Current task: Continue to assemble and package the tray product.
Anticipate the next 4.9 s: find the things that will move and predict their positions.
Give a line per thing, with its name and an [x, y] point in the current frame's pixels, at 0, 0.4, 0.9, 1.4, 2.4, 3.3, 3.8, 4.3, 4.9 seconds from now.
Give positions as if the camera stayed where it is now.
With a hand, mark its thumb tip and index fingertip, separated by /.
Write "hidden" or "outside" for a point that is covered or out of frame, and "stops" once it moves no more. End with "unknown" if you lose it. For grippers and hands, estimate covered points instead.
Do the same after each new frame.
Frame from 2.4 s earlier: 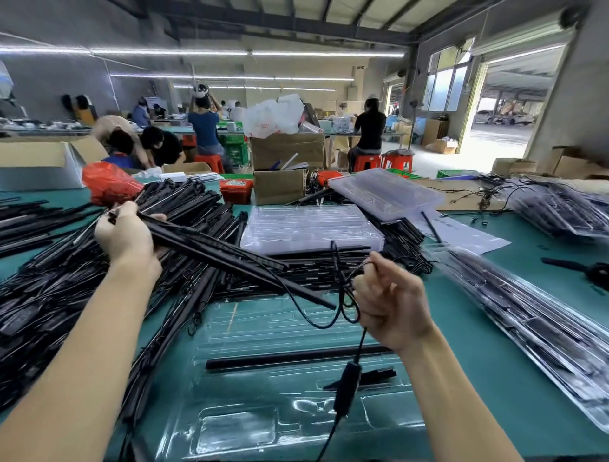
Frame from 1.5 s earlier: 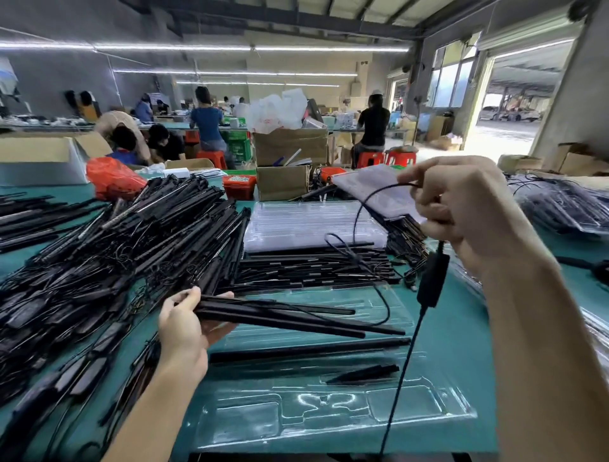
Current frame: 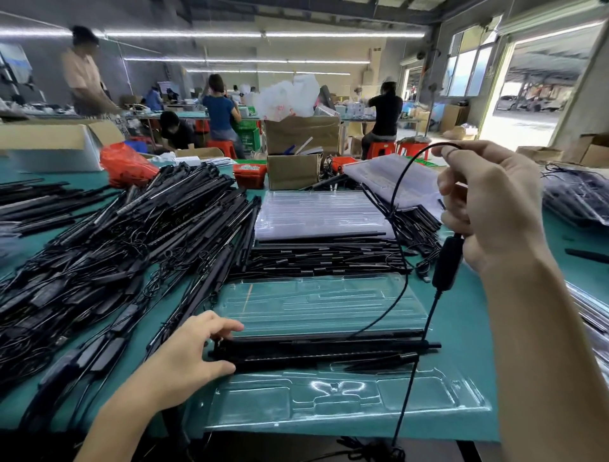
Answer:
black folding light-bar assembly with cable and inline controller: [319, 351] [317, 358] [315, 343] [309, 343] hidden hidden hidden [329, 350] [312, 354]
left hand: [236, 367]/[246, 328] [228, 364]/[241, 347] [235, 350]/[247, 333] [232, 346]/[228, 332] unknown
right hand: [445, 151]/[440, 148] [442, 159]/[442, 161] [478, 155]/[462, 143] [485, 163]/[465, 139] unknown

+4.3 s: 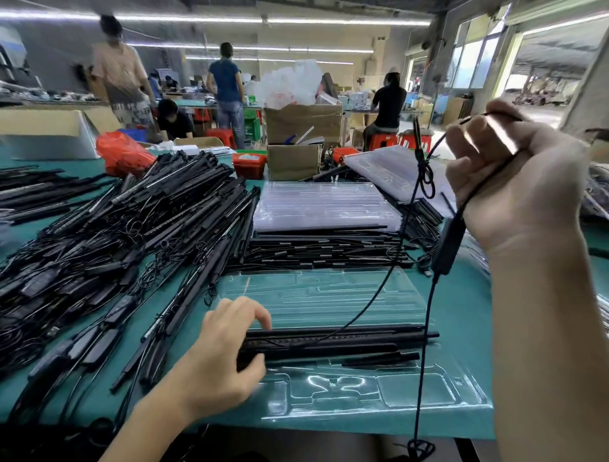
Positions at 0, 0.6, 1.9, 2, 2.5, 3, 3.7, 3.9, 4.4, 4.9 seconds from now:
black folding light-bar assembly with cable and inline controller: [328, 345] [311, 348] [300, 351] [300, 353] [311, 352] [318, 356] [320, 344] [355, 348] [331, 349] [332, 350]
left hand: [262, 355]/[271, 338] [391, 374]/[404, 342] [351, 355]/[355, 353] [358, 361]/[357, 359] [367, 371]/[368, 337] [371, 387]/[377, 348] [381, 384]/[423, 352] [366, 293]/[390, 314] [314, 157]/[292, 181] [307, 307]/[303, 311]
right hand: [495, 140]/[488, 109] [487, 139]/[476, 108] [477, 148]/[464, 119] [476, 148]/[462, 119] [464, 147]/[451, 118] [462, 128]/[457, 97] [443, 135]/[436, 104] [444, 148]/[439, 121] [412, 176]/[403, 182] [391, 239]/[390, 238]

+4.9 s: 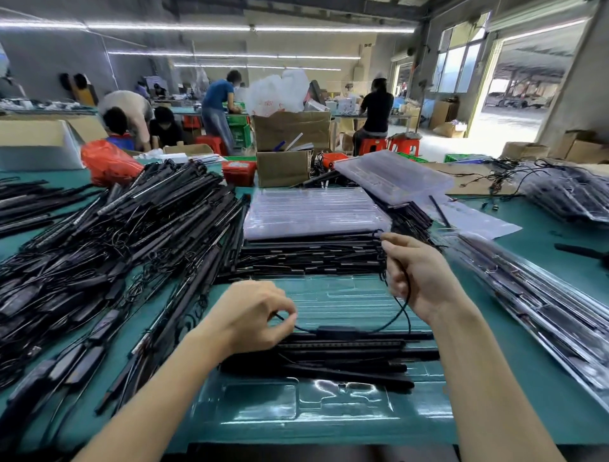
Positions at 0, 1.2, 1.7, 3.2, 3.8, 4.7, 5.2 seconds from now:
left hand: [298, 316]/[294, 320] [350, 392]/[364, 377] [365, 412]/[369, 409] [353, 302]/[344, 284] [334, 298]/[336, 273] [318, 275]/[311, 268] [326, 281]/[328, 290]
right hand: [380, 244]/[379, 243] [424, 262]/[413, 255] [419, 269]/[396, 252] [353, 285]/[364, 285] [350, 300]/[354, 301] [339, 294]/[345, 287] [397, 271]/[408, 282]

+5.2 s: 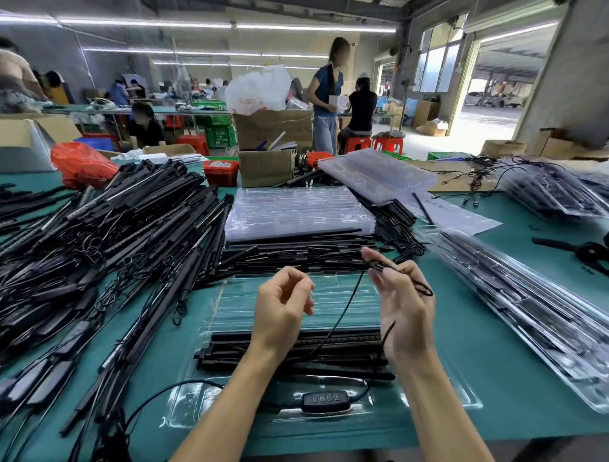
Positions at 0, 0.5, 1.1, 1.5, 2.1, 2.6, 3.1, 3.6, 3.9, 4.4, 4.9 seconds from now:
left hand: [309, 283]/[311, 292] [321, 323]/[307, 288] [315, 319]/[303, 288] [315, 318]/[302, 287] [315, 318]/[302, 288] [315, 318]/[302, 288] [315, 319]/[302, 289] [325, 323]/[303, 290] [328, 326]/[303, 289] [329, 325]/[303, 289] [339, 349]/[303, 288]
right hand: [380, 270]/[391, 280] [403, 259]/[398, 263] [417, 286]/[390, 289] [366, 346]/[390, 355] [364, 352]/[405, 365] [374, 361]/[405, 369] [386, 360]/[388, 367] [380, 373]/[397, 360] [378, 378]/[397, 366] [382, 381]/[384, 347] [383, 380]/[389, 354]

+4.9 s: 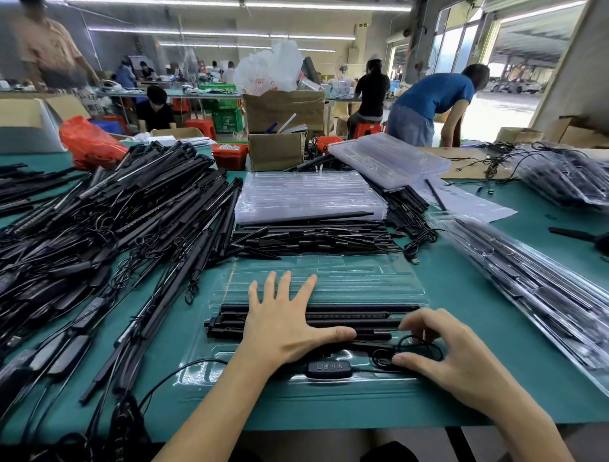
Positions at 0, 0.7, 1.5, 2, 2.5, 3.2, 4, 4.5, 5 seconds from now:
left hand: [351, 331]/[314, 271] [350, 330]/[314, 272] [345, 321]/[336, 281] [376, 357]/[335, 284] [376, 355]/[335, 283] [384, 360]/[335, 281] stops
right hand: [394, 362]/[401, 337] [394, 365]/[415, 351] [391, 362]/[412, 351] [390, 367]/[403, 349] [401, 369]/[408, 357] [400, 328]/[411, 337] [403, 253]/[405, 256] [423, 231]/[414, 249] [447, 229]/[424, 251]

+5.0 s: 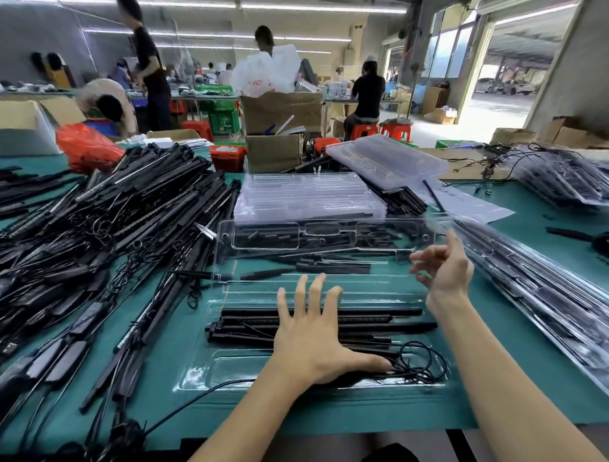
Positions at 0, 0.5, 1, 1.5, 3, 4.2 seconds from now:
black folding light-bar assembly with cable and inline controller: [316, 333] [320, 325] [329, 323] [329, 323] [323, 303] [322, 304]
left hand: [389, 363]/[340, 284] [391, 358]/[351, 281] [380, 302]/[384, 289] [342, 309]/[319, 311] [348, 309]/[313, 268] [348, 310]/[313, 268]
right hand: [449, 229]/[426, 252] [446, 234]/[438, 257] [450, 246]/[443, 260] [433, 267]/[443, 286] [416, 308]/[435, 320] [427, 322]/[435, 333]

